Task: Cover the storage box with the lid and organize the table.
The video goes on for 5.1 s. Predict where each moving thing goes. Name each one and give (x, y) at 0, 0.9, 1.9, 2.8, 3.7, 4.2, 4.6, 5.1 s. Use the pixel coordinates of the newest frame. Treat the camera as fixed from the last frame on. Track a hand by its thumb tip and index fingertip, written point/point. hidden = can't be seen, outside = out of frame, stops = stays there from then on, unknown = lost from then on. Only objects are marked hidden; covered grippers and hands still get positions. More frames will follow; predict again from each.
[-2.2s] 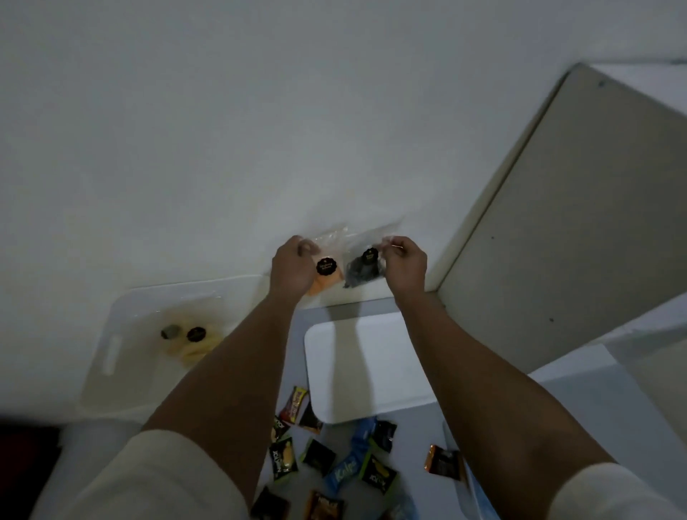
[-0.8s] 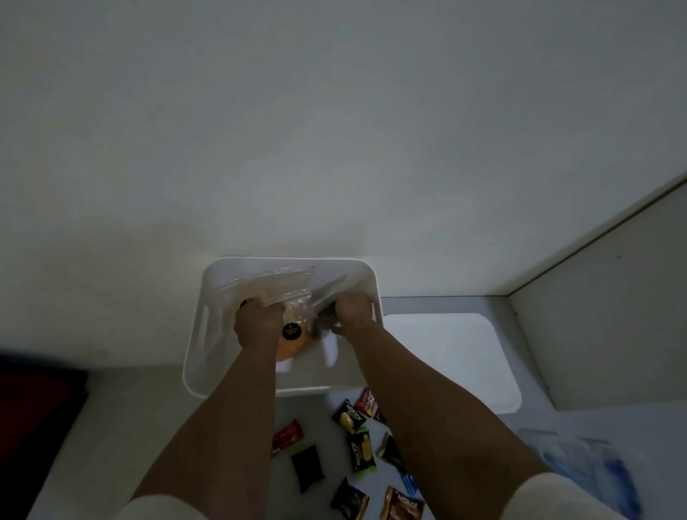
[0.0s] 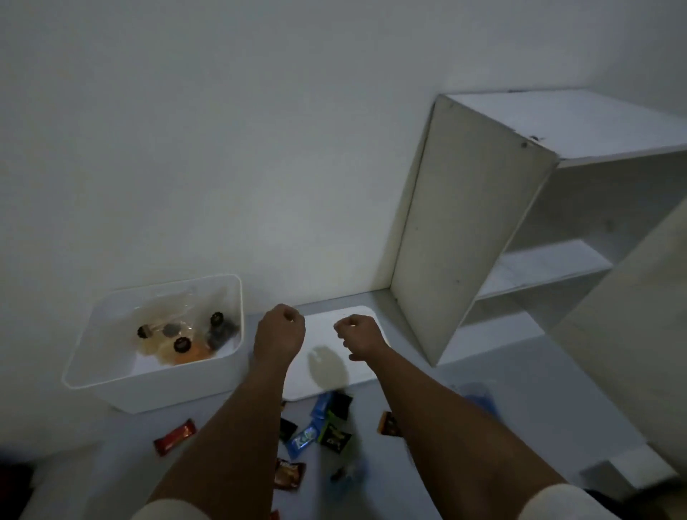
clear tub of light blue packets: (435, 414) (429, 427) (438, 448) (359, 384) (219, 356) hidden hidden hidden
clear tub of blue and red packets: (479, 401) (480, 423) (433, 413) (348, 349) (216, 329) (213, 338) (212, 341) (211, 333)
left hand: (294, 315)/(299, 321) (423, 438)/(420, 425) (435, 428)/(440, 439) (355, 359)/(343, 371) (186, 315)/(180, 339) (192, 353)/(185, 360) (188, 338)/(177, 347) (228, 335)/(228, 342)
right hand: (337, 329)/(336, 335) (502, 417)/(509, 424) (462, 412)/(459, 398) (384, 344)/(370, 335) (214, 312)/(220, 317) (194, 348)/(209, 346) (207, 330)/(217, 326) (279, 333)/(281, 328)

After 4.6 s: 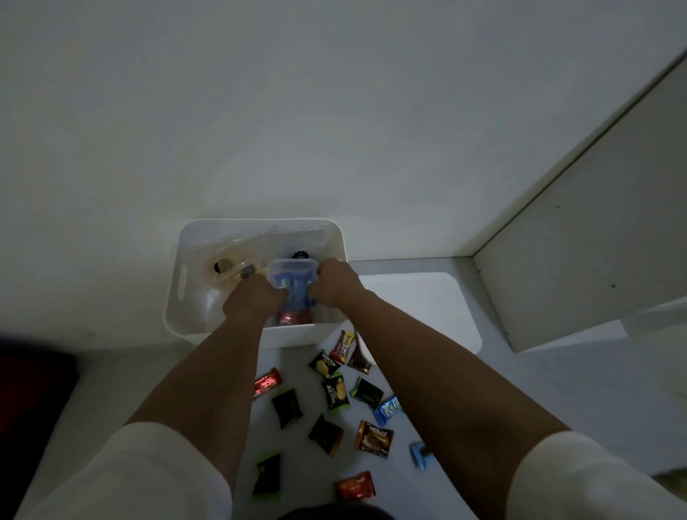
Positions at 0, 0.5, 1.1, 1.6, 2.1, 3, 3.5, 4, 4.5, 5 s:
red wafer packet: (355, 487) (355, 487) (355, 487) (357, 486) (364, 483) (375, 478) hidden hidden hidden hidden
black packet with green edges: (267, 475) (271, 474) (275, 473) (320, 434) hidden hidden hidden hidden hidden hidden
black packet with orange edges: (326, 434) (326, 434) (326, 434) (330, 440) (354, 430) (358, 436) hidden hidden hidden hidden
brown Tricks snack packet: (375, 439) (375, 439) (375, 439) (375, 439) (388, 454) (385, 449) (375, 444) (374, 468) (319, 371) hidden
light blue snack packet: (421, 454) (421, 454) (421, 454) (413, 457) (403, 444) (441, 421) (425, 420) (392, 428) (354, 323) (250, 270)
blue Kalpa wafer packet: (388, 409) (388, 409) (388, 409) (388, 409) (388, 409) (388, 409) (388, 409) (387, 433) (348, 327) hidden
black and green Tricks packet: (420, 410) (420, 410) (420, 410) (416, 410) (405, 425) hidden hidden hidden hidden hidden
dark brown and orange snack packet: hidden hidden (453, 405) (452, 414) (451, 423) hidden hidden hidden hidden hidden
left hand: (286, 291)/(270, 296) (357, 308)/(352, 314) (330, 492)/(260, 455) (390, 500)/(346, 429) (387, 467)/(375, 443) (393, 480)/(376, 436) (369, 468)/(369, 446) (369, 493)/(372, 477) (312, 390)/(321, 381) (225, 279)/(222, 285)
right hand: (314, 288)/(319, 282) (408, 312)/(404, 304) (459, 435)/(477, 398) (411, 491)/(410, 413) (405, 456)/(407, 434) (439, 440)/(446, 412) (436, 437)/(436, 427) (404, 447)/(398, 425) (358, 354)/(362, 339) (236, 293)/(252, 282)

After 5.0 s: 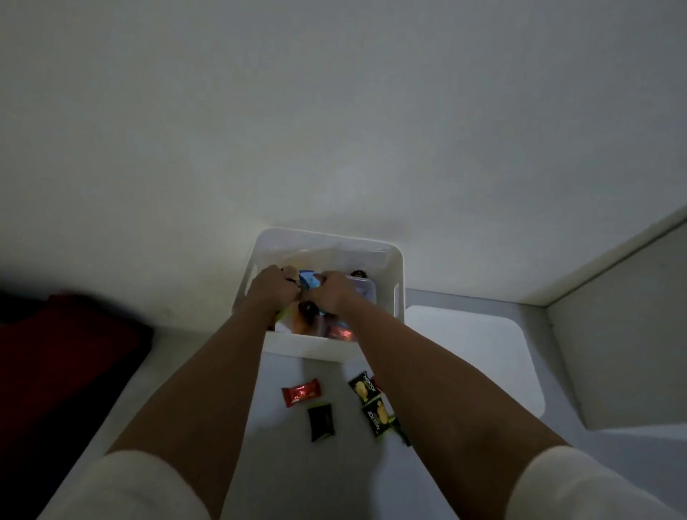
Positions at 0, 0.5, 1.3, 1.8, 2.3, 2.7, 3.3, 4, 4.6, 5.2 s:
red wafer packet: (302, 392) (302, 392) (302, 392) (302, 392) (302, 392) (302, 392) (323, 402) (348, 403) hidden hidden
blue wafer packet: (451, 424) (451, 424) (451, 424) (453, 412) (439, 406) (437, 406) (434, 407) (416, 406) (407, 403) (418, 416)
black packet with green edges: (408, 429) (408, 429) (408, 429) (408, 429) (408, 429) (408, 429) (409, 444) (404, 438) (399, 443) (418, 458)
black and green Tricks packet: (378, 415) (378, 415) (378, 415) (378, 415) (378, 415) (378, 415) (378, 415) (371, 428) (368, 422) hidden
black and green Tricks packet: (364, 387) (364, 387) hidden hidden (377, 392) (382, 398) (390, 409) (390, 409) (384, 400) (380, 417)
red and yellow snack packet: (387, 374) (387, 374) (387, 374) (392, 364) (397, 372) (392, 383) (399, 391) stops
dark packet with orange edges: (404, 395) (404, 395) (404, 395) (404, 395) (404, 395) (416, 394) (407, 414) hidden hidden hidden
left hand: (289, 284)/(285, 288) (307, 270)/(305, 263) (379, 408)/(381, 398) (400, 410)/(402, 381) (403, 422)/(411, 394) (389, 431)/(389, 395) (358, 461)/(337, 405) (372, 450)/(357, 410) (371, 427)/(365, 400) (372, 430)/(367, 407)
right hand: (297, 298)/(312, 290) (344, 270)/(339, 263) (503, 402)/(498, 411) (434, 423)/(464, 402) (438, 424)/(447, 400) (431, 423)/(434, 396) (420, 429)/(421, 406) (399, 442)/(406, 419) (404, 446)/(401, 425) (407, 457)/(410, 415)

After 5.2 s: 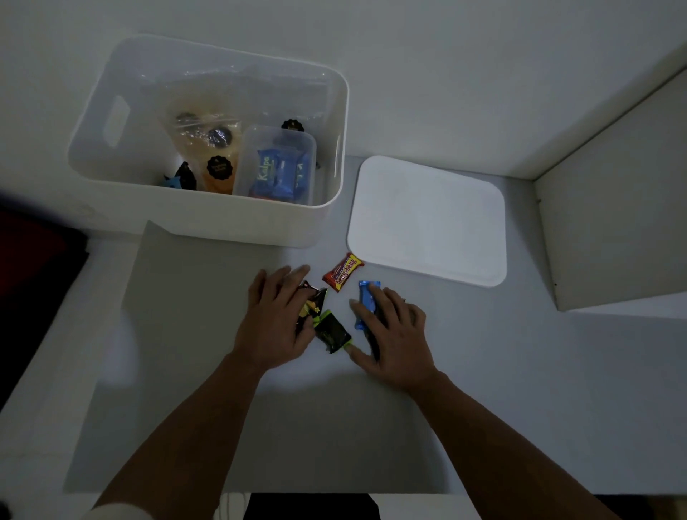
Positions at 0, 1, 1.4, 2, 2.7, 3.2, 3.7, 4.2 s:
red wafer packet: hidden (282, 310) hidden hidden (274, 376) (282, 370) (284, 343) (289, 303)
black packet with green edges: hidden hidden hidden (247, 366) (242, 356) (267, 359) hidden hidden
blue wafer packet: (367, 302) (422, 332) (404, 337) (352, 303) (354, 301) (383, 339) hidden hidden
black packet with green edges: (332, 331) (332, 331) (332, 331) (332, 331) (332, 331) (362, 359) (356, 352) hidden
black and green Tricks packet: hidden (308, 331) (308, 325) (220, 334) hidden hidden hidden hidden
black and green Tricks packet: (312, 301) (338, 311) (338, 311) hidden hidden hidden hidden hidden
red and yellow snack packet: (342, 271) (342, 271) (342, 271) (342, 271) (342, 271) (342, 271) (342, 271) (339, 289)
left hand: (310, 319)/(306, 295) (308, 347)/(297, 309) (296, 327)/(285, 322) (214, 338)/(226, 316) (264, 354)/(226, 347) (284, 364)/(264, 353) (292, 352)/(272, 350) (295, 310)/(278, 312)
right hand: (350, 344)/(357, 301) (385, 334)/(412, 323) (385, 335)/(401, 335) (336, 303)/(346, 299) (347, 305)/(344, 283) (363, 335)/(381, 335) (343, 351)/(355, 336) (342, 283)/(348, 269)

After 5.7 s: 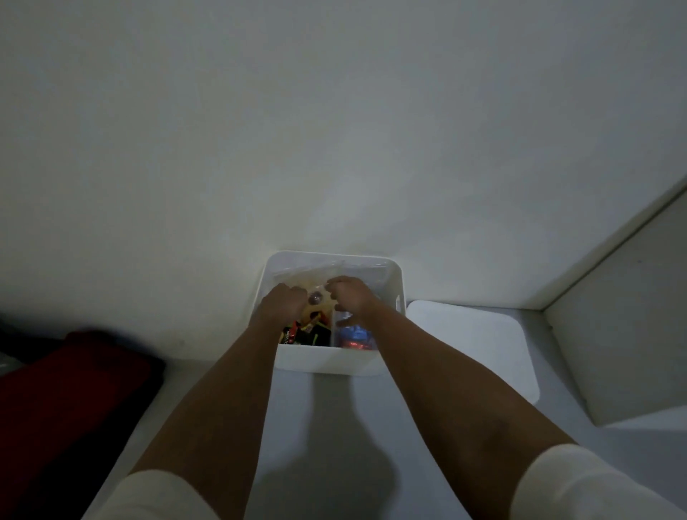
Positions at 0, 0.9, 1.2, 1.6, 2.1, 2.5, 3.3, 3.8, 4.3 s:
white box lid: (478, 348) (478, 348) (471, 348) (481, 372) (518, 330) (433, 295) (328, 299) stops
left hand: (301, 292)/(298, 304) (463, 346)/(436, 333) (447, 358)/(412, 341) (446, 356)/(409, 361) (481, 314)/(463, 315) (374, 278)/(364, 279) (255, 306)/(266, 300) (258, 288)/(260, 284) (260, 285)/(260, 281)
right hand: (329, 288)/(327, 287) (523, 341)/(523, 349) (519, 365)/(533, 362) (550, 384)/(541, 379) (596, 364)/(582, 360) (518, 324)/(504, 318) (404, 314)/(398, 301) (403, 299)/(398, 300) (402, 299)/(398, 299)

